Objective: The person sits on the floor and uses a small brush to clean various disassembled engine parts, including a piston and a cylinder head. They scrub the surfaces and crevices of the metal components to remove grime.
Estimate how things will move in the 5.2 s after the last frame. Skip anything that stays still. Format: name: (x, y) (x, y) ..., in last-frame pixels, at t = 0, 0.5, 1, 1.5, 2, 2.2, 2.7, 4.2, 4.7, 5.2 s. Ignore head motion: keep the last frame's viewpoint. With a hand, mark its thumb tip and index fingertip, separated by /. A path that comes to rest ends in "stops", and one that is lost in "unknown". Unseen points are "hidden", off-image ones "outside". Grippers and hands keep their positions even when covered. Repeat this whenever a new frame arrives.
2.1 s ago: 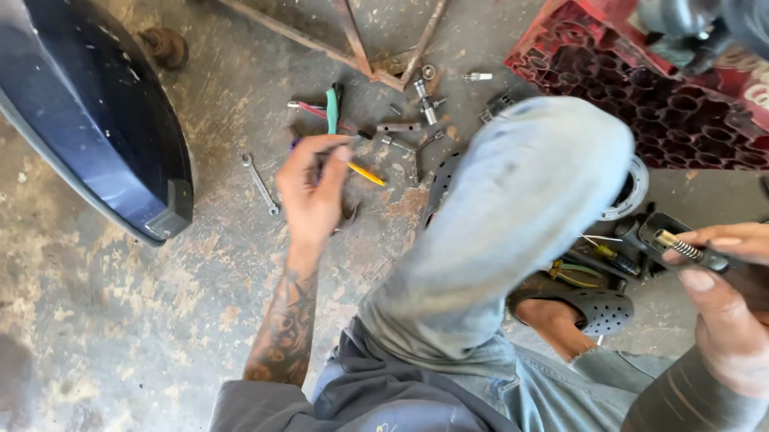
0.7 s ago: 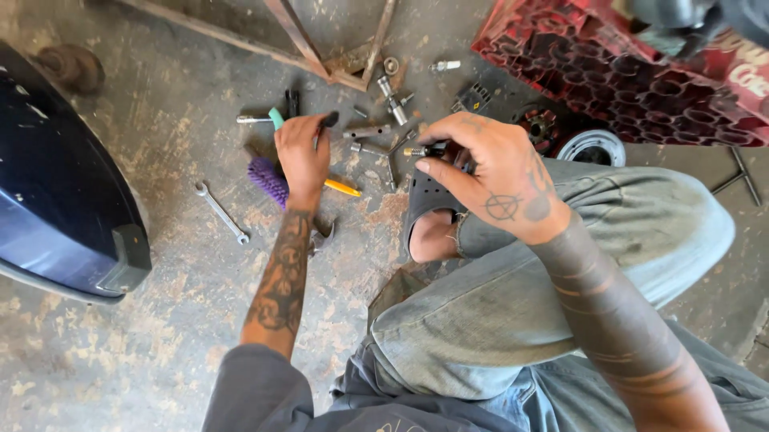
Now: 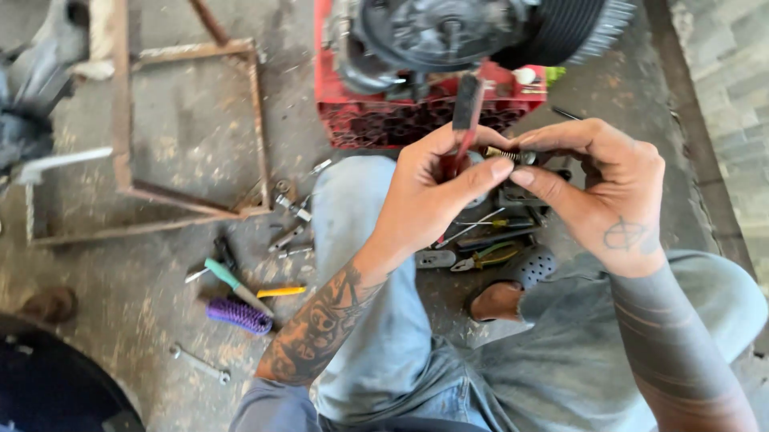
red toothbrush with dark bristles: (469, 126) (512, 140) (490, 170) (591, 143) (624, 144) (591, 166) (650, 151) (647, 188) (637, 178) (629, 169)
small carburetor part with coil spring: (511, 156) (548, 143) (497, 127) (513, 122) (531, 141) (532, 145) (538, 154) (547, 179) (556, 188) (545, 167)
left hand: (502, 171)/(508, 148) (547, 128)/(545, 128) (484, 111)/(490, 107) (508, 118)/(526, 86) (523, 133)/(547, 126) (524, 139)/(552, 129) (531, 166)/(555, 142) (538, 195)/(555, 158) (543, 200)/(558, 146) (539, 180)/(526, 153)
right hand: (516, 177)/(530, 144) (504, 203)/(511, 163) (496, 202)/(493, 190) (594, 152)/(582, 162) (619, 153)/(651, 147) (596, 172)/(625, 160) (649, 157)/(679, 148) (647, 186)/(654, 179) (622, 178)/(641, 168) (626, 165)/(637, 161)

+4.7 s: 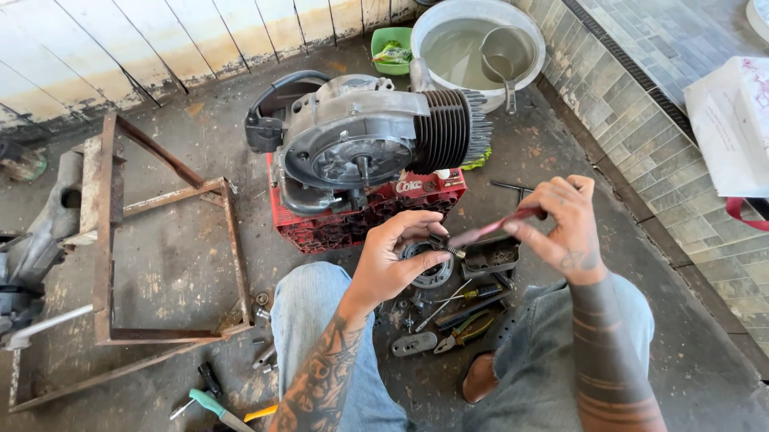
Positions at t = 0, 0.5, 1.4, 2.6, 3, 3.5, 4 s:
red toothbrush with dark bristles: (495, 224) (492, 219) (484, 226) (620, 258) (573, 327) (548, 327) (546, 306)
small carburetor part with coil spring: (452, 247) (441, 235) (445, 250) (412, 329) (413, 346) hidden hidden
left hand: (447, 259)/(440, 218) (441, 245)/(424, 229) (436, 242)/(440, 225) (417, 337)/(416, 333) (416, 355)/(416, 349) (431, 340)/(428, 322) (428, 336)/(433, 321)
right hand: (499, 226)/(513, 215) (501, 216)/(512, 210) (484, 225)/(494, 215) (628, 255)/(618, 266) (587, 342)/(600, 349) (571, 342)/(568, 333) (504, 311)/(495, 288)

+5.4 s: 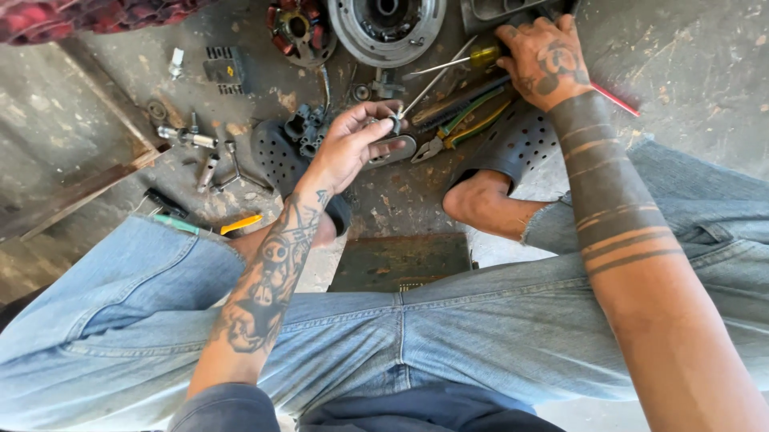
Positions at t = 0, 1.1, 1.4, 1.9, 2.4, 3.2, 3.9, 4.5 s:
red toothbrush with dark bristles: (613, 98) (613, 98) (613, 98) (613, 98) (613, 98) (613, 98) (613, 98) (585, 57)
small metal flange with brass tube: (394, 124) (376, 154) (371, 154) (369, 155) (366, 152) (343, 147) (346, 139) (322, 185)
screwdriver with yellow and black handle: (483, 56) (599, 51) (590, 28) (613, 23) stops
left hand: (385, 124)/(392, 117) (360, 160)/(364, 133) (355, 158)/(359, 130) (352, 160)/(355, 134) (347, 159)/(350, 134) (323, 159)/(322, 134) (327, 152)/(331, 137) (303, 185)/(314, 169)
right hand: (507, 56)/(504, 30) (616, 71)/(625, 46) (618, 27)/(621, 23) (495, 56)/(511, 55) (472, 69)/(485, 62) (411, 40)/(412, 25) (610, 3)/(624, 9) (608, 71)/(610, 60)

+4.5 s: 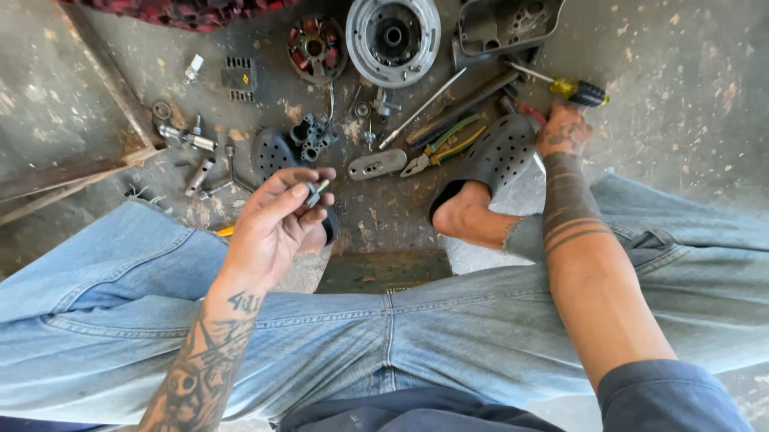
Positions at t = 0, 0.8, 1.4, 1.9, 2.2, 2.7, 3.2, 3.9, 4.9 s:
red toothbrush with dark bristles: (532, 114) outside hidden hidden hidden hidden hidden hidden hidden
small metal flange with brass tube: (315, 193) (324, 369) hidden outside outside outside outside (283, 381) (286, 397)
left hand: (301, 188)/(312, 175) (337, 404)/(354, 321) unknown
right hand: (550, 128)/(551, 120) outside unknown

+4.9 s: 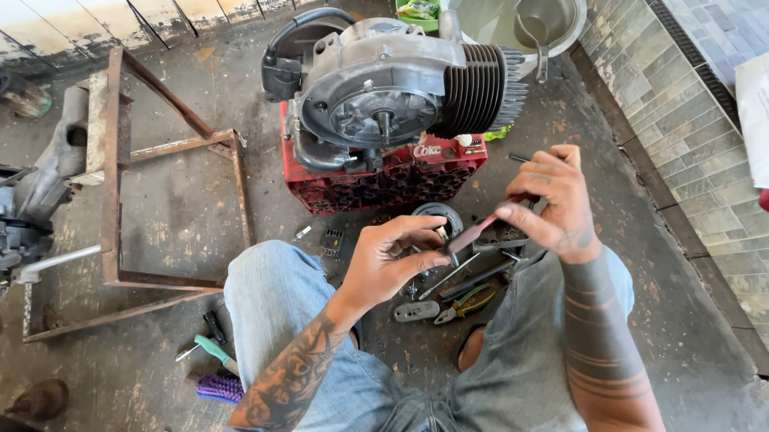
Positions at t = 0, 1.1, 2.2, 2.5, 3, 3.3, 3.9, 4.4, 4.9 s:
red toothbrush with dark bristles: (487, 223) (493, 211) (494, 218) (492, 217) (494, 217) (495, 220) (483, 237) (506, 192) (489, 234)
small metal flange with brass tube: (447, 244) (437, 228) (445, 229) (445, 226) (446, 232) (448, 250) (453, 247) (444, 237) (444, 257)
left hand: (443, 261)/(442, 220) (439, 238)/(444, 216) (447, 247)/(445, 215) (447, 242)/(451, 214) (432, 238)/(451, 224) (434, 251)/(449, 204) (435, 250)/(451, 207) (431, 244)/(446, 213) (447, 258)/(456, 239)
right hand: (492, 212)/(509, 204) (498, 196)/(516, 194) (500, 204)/(513, 193) (499, 203)/(512, 194) (502, 204)/(515, 194) (500, 207)/(510, 201) (482, 219)/(493, 218) (516, 177)/(527, 183) (492, 220)/(511, 211)

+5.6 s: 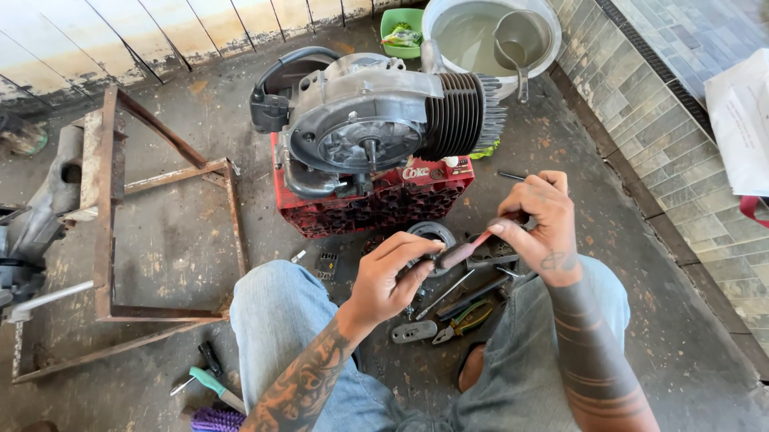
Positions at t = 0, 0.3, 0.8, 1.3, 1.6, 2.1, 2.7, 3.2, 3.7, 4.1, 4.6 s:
red toothbrush with dark bristles: (481, 240) (487, 240) (489, 221) (482, 240) (489, 235) (471, 231) (467, 239) (478, 225) (479, 237) (472, 246) (476, 230)
small metal flange with brass tube: (434, 258) (438, 253) (439, 254) (436, 273) (433, 264) (439, 261) (433, 262) (443, 258) (444, 266) (432, 267) (436, 259)
left hand: (437, 261)/(443, 245) (436, 257)/(441, 246) (434, 260)/(441, 250) (432, 272)/(443, 271) (433, 271)/(433, 259) (436, 268)/(415, 218) (433, 266)/(414, 215) (436, 266)/(415, 221) (438, 270)/(426, 236) (438, 269)/(425, 228) (436, 264)/(428, 234)
right hand: (483, 225)/(498, 220) (491, 228)/(502, 218) (497, 207)/(512, 205) (484, 229)/(499, 221) (492, 221)/(505, 217) (477, 219)/(498, 214) (472, 226)/(489, 221) (482, 211)/(497, 211) (483, 221)/(497, 219) (474, 233)/(493, 228) (481, 216)/(497, 216)

